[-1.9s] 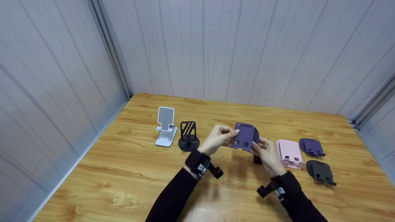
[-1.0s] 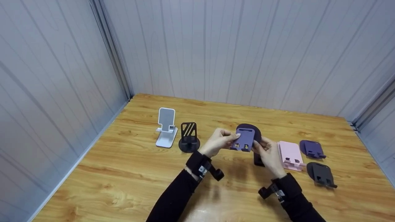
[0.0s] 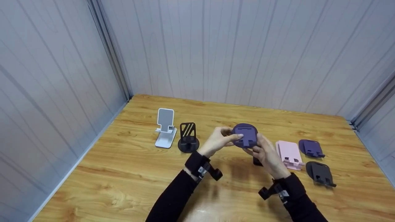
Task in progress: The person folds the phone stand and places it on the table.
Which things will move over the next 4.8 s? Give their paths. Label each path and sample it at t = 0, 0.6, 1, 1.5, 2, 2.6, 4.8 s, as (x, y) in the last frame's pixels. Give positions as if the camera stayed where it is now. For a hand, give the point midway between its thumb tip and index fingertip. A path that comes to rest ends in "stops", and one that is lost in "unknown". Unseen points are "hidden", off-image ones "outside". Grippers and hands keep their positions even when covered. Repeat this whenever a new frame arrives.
left hand: (239, 135) (238, 137) (237, 138) (237, 141) (237, 141) (237, 134) (231, 133)
right hand: (251, 132) (245, 137) (247, 138) (246, 139) (246, 139) (248, 136) (245, 125)

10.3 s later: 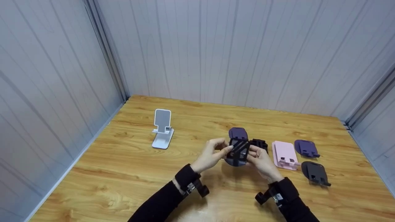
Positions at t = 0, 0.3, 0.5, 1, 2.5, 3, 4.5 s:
left hand: (229, 149) (228, 150) (228, 151) (227, 154) (227, 145) (227, 148) (218, 134)

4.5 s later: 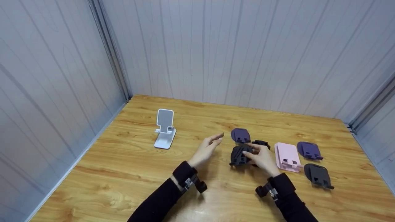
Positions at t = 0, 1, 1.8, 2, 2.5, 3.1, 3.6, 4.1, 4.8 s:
left hand: (220, 135) (221, 137) (221, 136) (221, 136) (213, 134) (190, 126) (164, 118) (157, 122) (159, 125)
right hand: (244, 147) (242, 145) (243, 140) (244, 143) (251, 150) (256, 147) stops

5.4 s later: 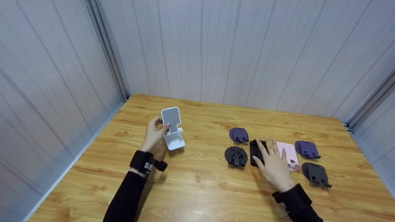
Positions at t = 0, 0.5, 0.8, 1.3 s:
white folding phone stand: (173, 129) (193, 132) (210, 136) hidden
left hand: (166, 122) (188, 124) (204, 127) unknown
right hand: (254, 147) (247, 148) (238, 149) unknown

